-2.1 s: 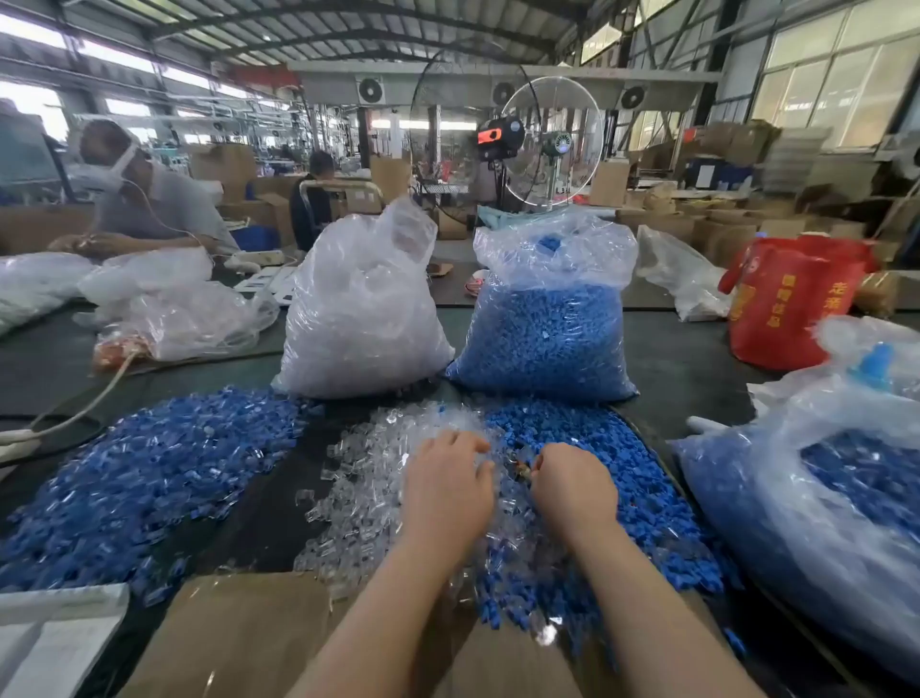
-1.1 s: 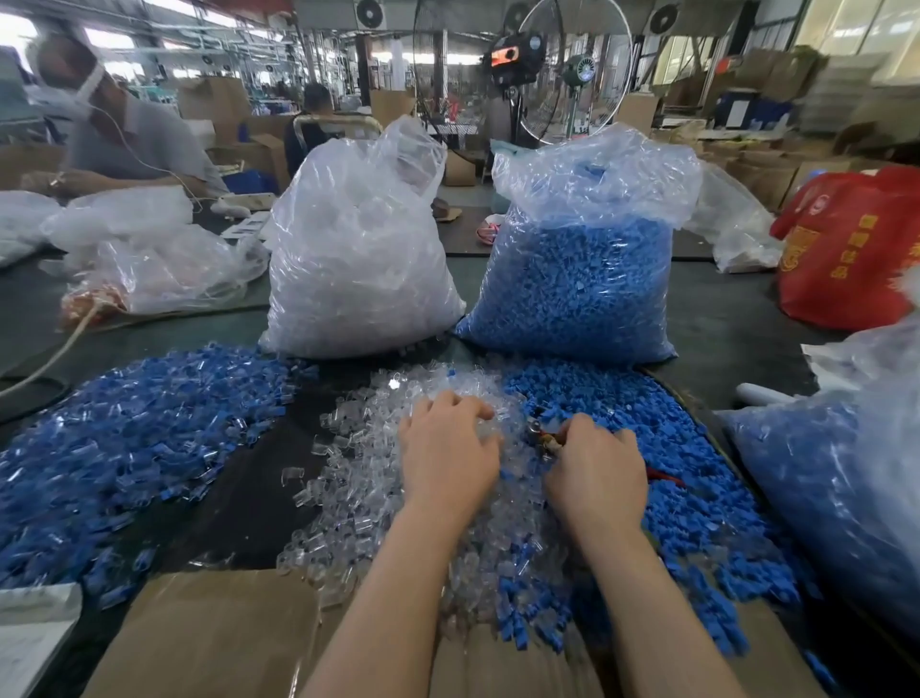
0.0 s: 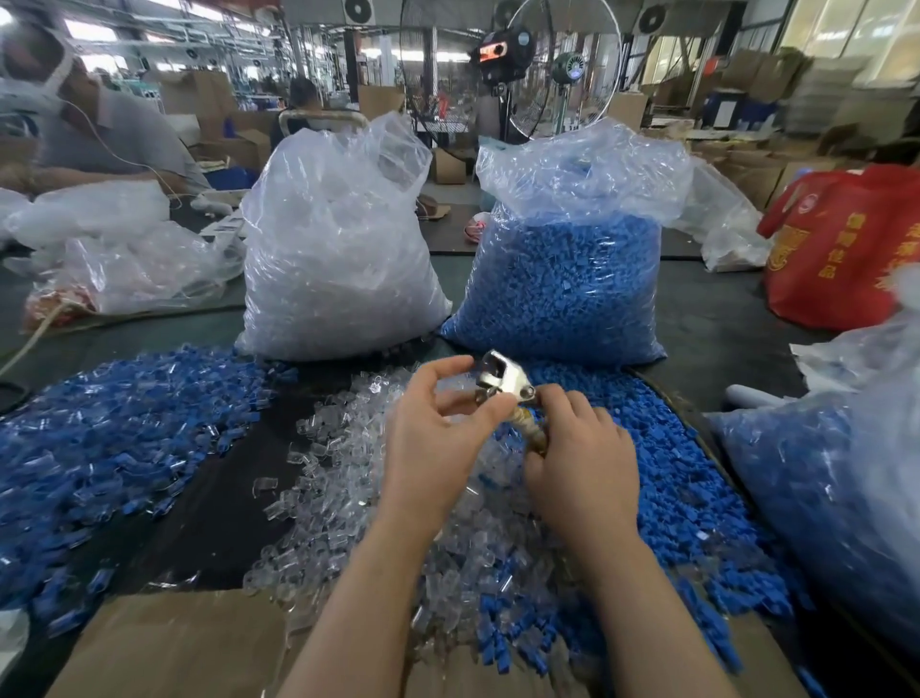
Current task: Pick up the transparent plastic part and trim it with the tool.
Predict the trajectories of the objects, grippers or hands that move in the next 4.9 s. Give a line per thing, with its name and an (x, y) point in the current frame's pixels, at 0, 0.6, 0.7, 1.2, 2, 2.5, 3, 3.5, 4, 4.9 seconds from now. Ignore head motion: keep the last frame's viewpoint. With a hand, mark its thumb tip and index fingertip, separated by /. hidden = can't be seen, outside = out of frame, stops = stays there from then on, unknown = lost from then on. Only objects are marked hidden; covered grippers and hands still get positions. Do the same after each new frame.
metal cutting pliers with taped yellow handle: (517, 409) (545, 433) (544, 424) (535, 396) (552, 381) (567, 375) (559, 375) (543, 385) (537, 389) (530, 391)
small transparent plastic part: hidden hidden hidden (467, 408) (475, 395) (479, 393) (499, 402) (499, 397) stops
left hand: (510, 393)/(477, 359) (473, 420)/(464, 411) (472, 416)/(465, 408) (481, 409)/(473, 400) (466, 391)/(477, 384) (476, 396)/(477, 391) (493, 400)/(492, 394) stops
right hand: (528, 448)/(533, 400) (566, 449)/(576, 444) (561, 443)/(570, 437) (518, 409)/(533, 418) (516, 400)/(519, 408) (518, 393)/(521, 400) (510, 392)/(514, 396) (507, 397)/(515, 410) (506, 400)/(511, 409) (499, 400)/(502, 405)

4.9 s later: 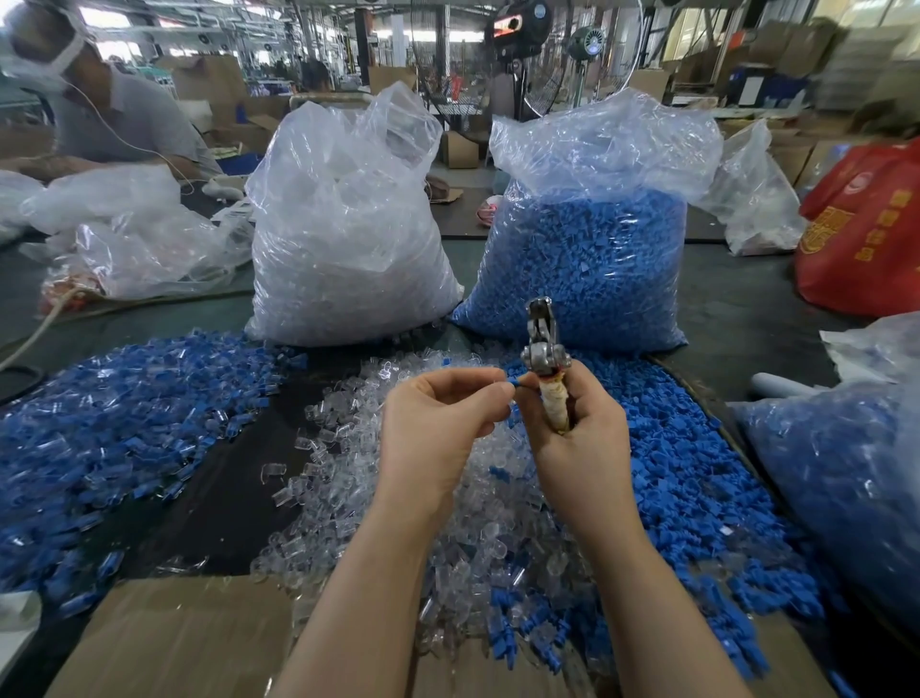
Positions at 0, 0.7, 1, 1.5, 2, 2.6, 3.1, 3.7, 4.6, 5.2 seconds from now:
metal cutting pliers with taped yellow handle: (549, 377) (554, 371) (549, 371) (542, 372) (545, 368) (535, 383) (543, 370) (530, 393) (517, 406) (520, 407)
small transparent plastic part: (512, 381) (510, 379) (508, 380) (506, 381) (509, 380) (482, 370) (506, 389) (478, 372) stops
left hand: (512, 389)/(507, 378) (513, 388)/(509, 376) (508, 390)/(505, 380) (504, 387)/(502, 383) (508, 384)/(504, 379) (480, 375)/(478, 372) (502, 391)/(502, 392) (473, 379)/(473, 375) stops
right hand: (516, 387)/(520, 392) (515, 387)/(526, 396) (514, 389)/(519, 400) (511, 390)/(516, 401) (514, 388)/(516, 397) (516, 406)/(522, 422) (516, 386)/(521, 411) (510, 417)/(527, 431) (505, 433)/(516, 441) (524, 437)/(518, 439)

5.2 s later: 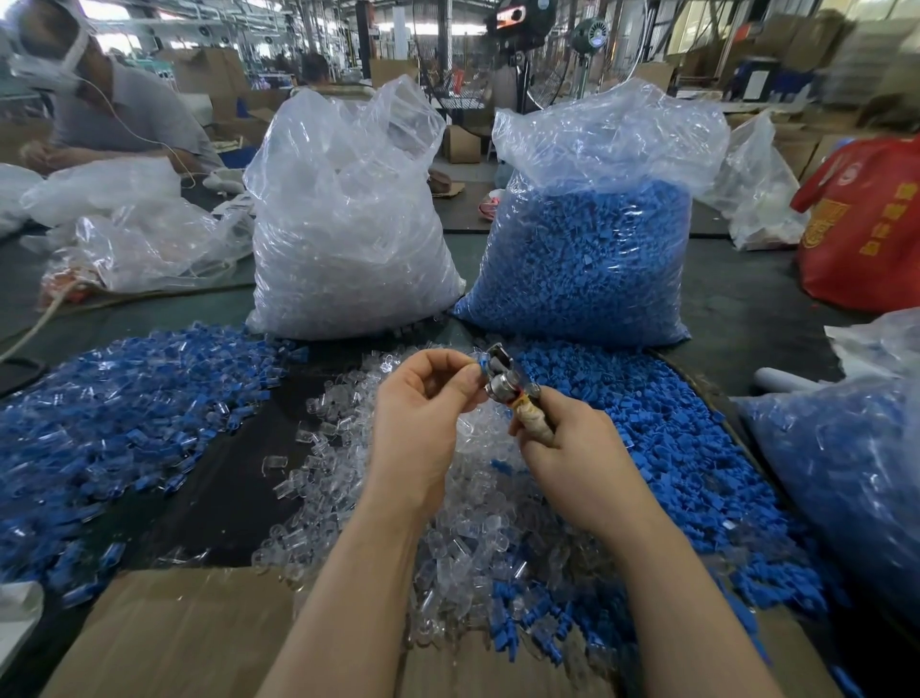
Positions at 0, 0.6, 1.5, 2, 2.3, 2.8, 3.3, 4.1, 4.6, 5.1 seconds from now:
metal cutting pliers with taped yellow handle: (520, 400) (533, 403) (524, 401) (499, 399) (546, 383) (549, 414) (545, 416) (556, 367) (572, 411) (559, 387)
left hand: (476, 373)/(479, 368) (302, 378)/(299, 378) (416, 356)/(417, 366) (485, 367)/(477, 365) (453, 405)/(450, 389) (480, 418)/(473, 420) (466, 404)/(461, 413) (478, 391)/(467, 391) (488, 392)/(481, 392) (496, 392)/(489, 388)
right hand: (524, 431)/(518, 433) (535, 426)/(548, 431) (519, 423)/(541, 425) (526, 444)/(524, 391) (575, 427)/(586, 415) (583, 449)/(597, 437) (576, 452)/(589, 440) (548, 405)/(563, 420) (599, 444)/(615, 445) (577, 422)/(588, 426)

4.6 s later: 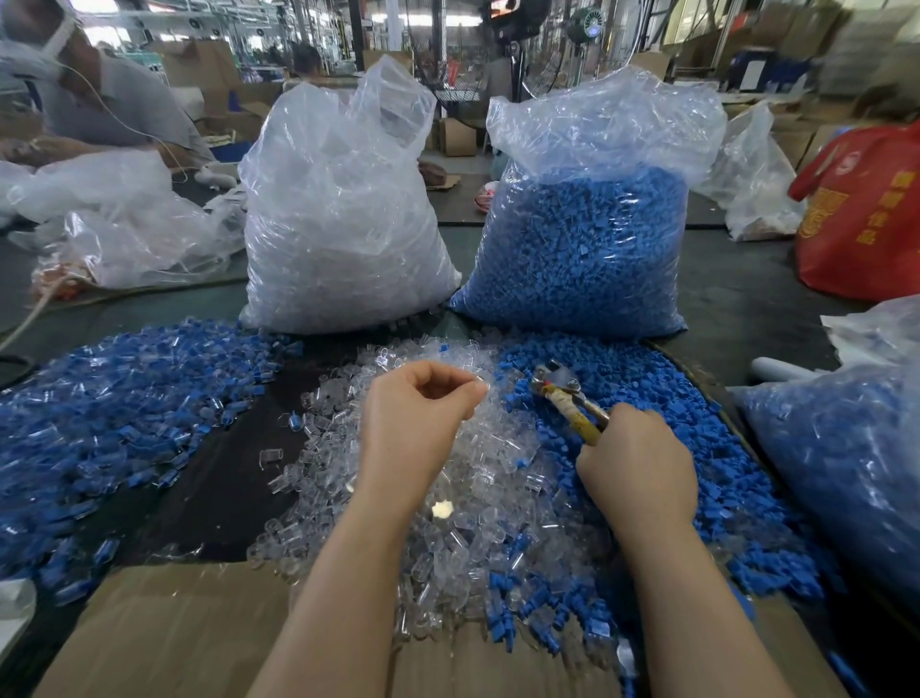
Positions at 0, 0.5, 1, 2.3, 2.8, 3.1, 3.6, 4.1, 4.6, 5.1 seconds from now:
metal cutting pliers with taped yellow handle: (569, 402) (557, 378) (559, 335) (562, 326) (554, 326) (554, 325) (554, 327) (583, 318) (554, 324) (566, 317)
small transparent plastic part: (483, 383) (491, 380) (501, 382) (507, 374) (504, 370) (505, 370) (505, 372) (482, 365) (501, 371) (492, 365)
left hand: (484, 384)/(477, 383) (492, 383)/(485, 380) (505, 386)/(492, 383) (504, 381)/(502, 374) (502, 380)/(499, 371) (500, 378)/(500, 368) (499, 376)/(499, 366) (479, 370)/(484, 357) (497, 376)/(495, 363) (491, 372)/(494, 365)
right hand: (597, 435)/(612, 436) (574, 413)/(586, 417) (533, 378)/(541, 378) (520, 371)/(524, 369) (515, 372)/(518, 364) (516, 372)/(520, 362) (519, 373)/(520, 363) (535, 364)/(536, 361) (518, 371)/(522, 364) (521, 368)/(525, 359)

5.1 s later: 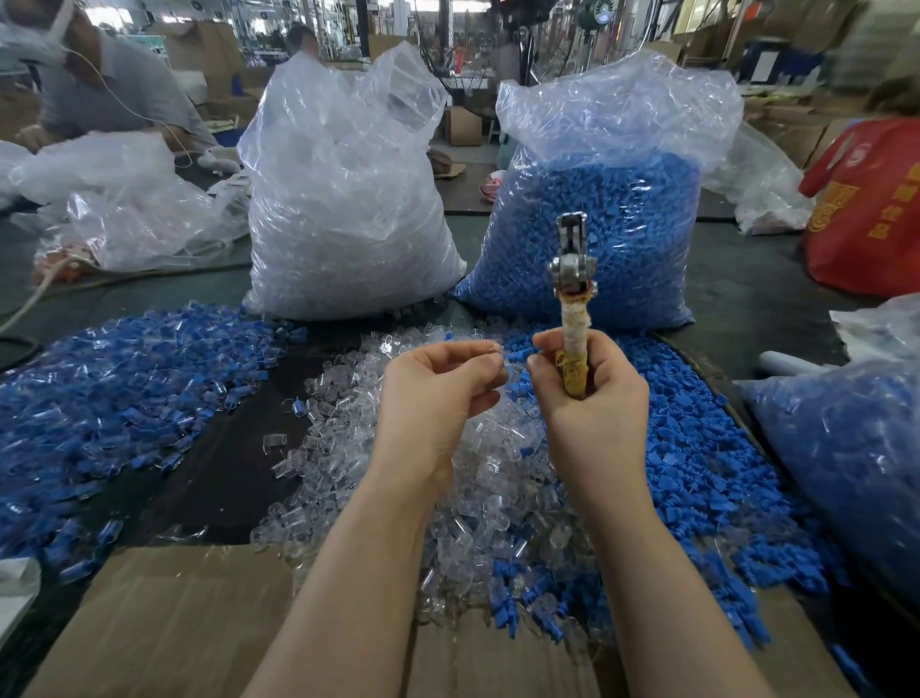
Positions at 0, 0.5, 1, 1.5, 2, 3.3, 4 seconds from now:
metal cutting pliers with taped yellow handle: (575, 305) (556, 311) (547, 314) (544, 313) (554, 307) (538, 337) (518, 375)
small transparent plastic part: (499, 353) (512, 351) (513, 356) (509, 353) (508, 352) (474, 346) (463, 340)
left hand: (497, 360)/(500, 352) (509, 352)/(513, 352) (515, 369)/(513, 350) (511, 361)/(509, 348) (506, 361)/(504, 346) (476, 351)/(469, 338) (462, 345)/(454, 333)
right hand: (528, 357)/(532, 347) (525, 363)/(536, 345) (518, 362)/(528, 352) (517, 362)/(523, 354) (511, 360)/(521, 349) (519, 392)/(524, 386) (518, 441)/(524, 417)

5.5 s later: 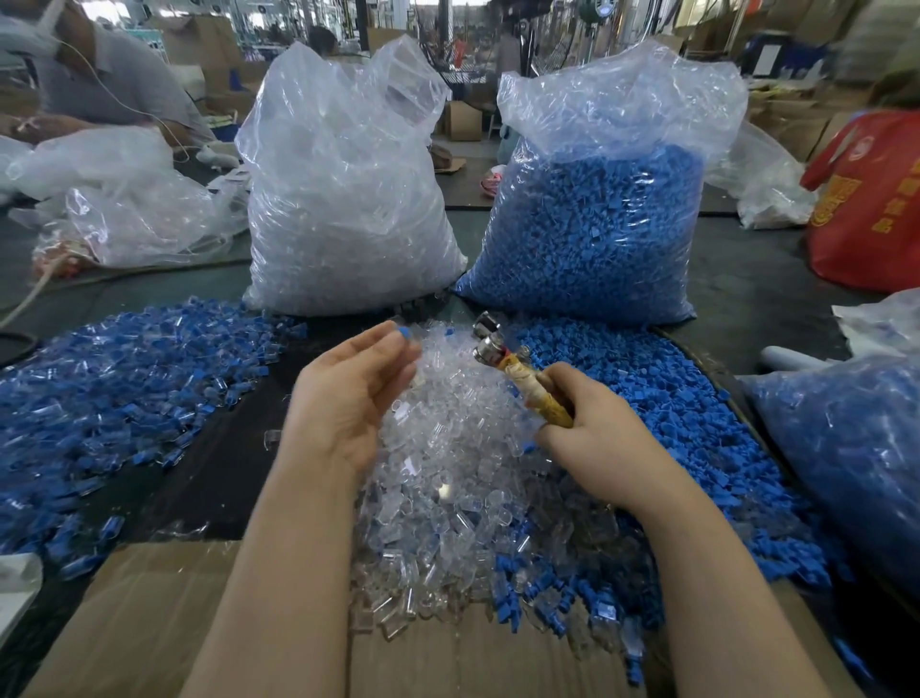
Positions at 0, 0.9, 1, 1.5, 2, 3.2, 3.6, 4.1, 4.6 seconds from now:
metal cutting pliers with taped yellow handle: (520, 373) (561, 389) (562, 388) (575, 384) (575, 381) (572, 332) (564, 331) (562, 325) (544, 329)
small transparent plastic part: hidden hidden hidden hidden hidden (487, 379) (506, 387) (500, 373) (483, 372)
left hand: (401, 338)/(398, 330) (269, 362)/(273, 362) (346, 355)/(343, 345) (454, 406)/(455, 398) (472, 400)/(466, 392) (491, 376)/(497, 370) (508, 390)/(515, 379) (514, 386)/(502, 373) (496, 382)/(485, 375)
right hand: (535, 428)/(532, 408) (594, 423)/(604, 421) (596, 428)/(606, 423) (605, 425)/(619, 415) (603, 412)/(618, 413) (540, 379)/(541, 373) (529, 380)/(530, 373) (527, 370)/(529, 368) (527, 377)/(528, 380)

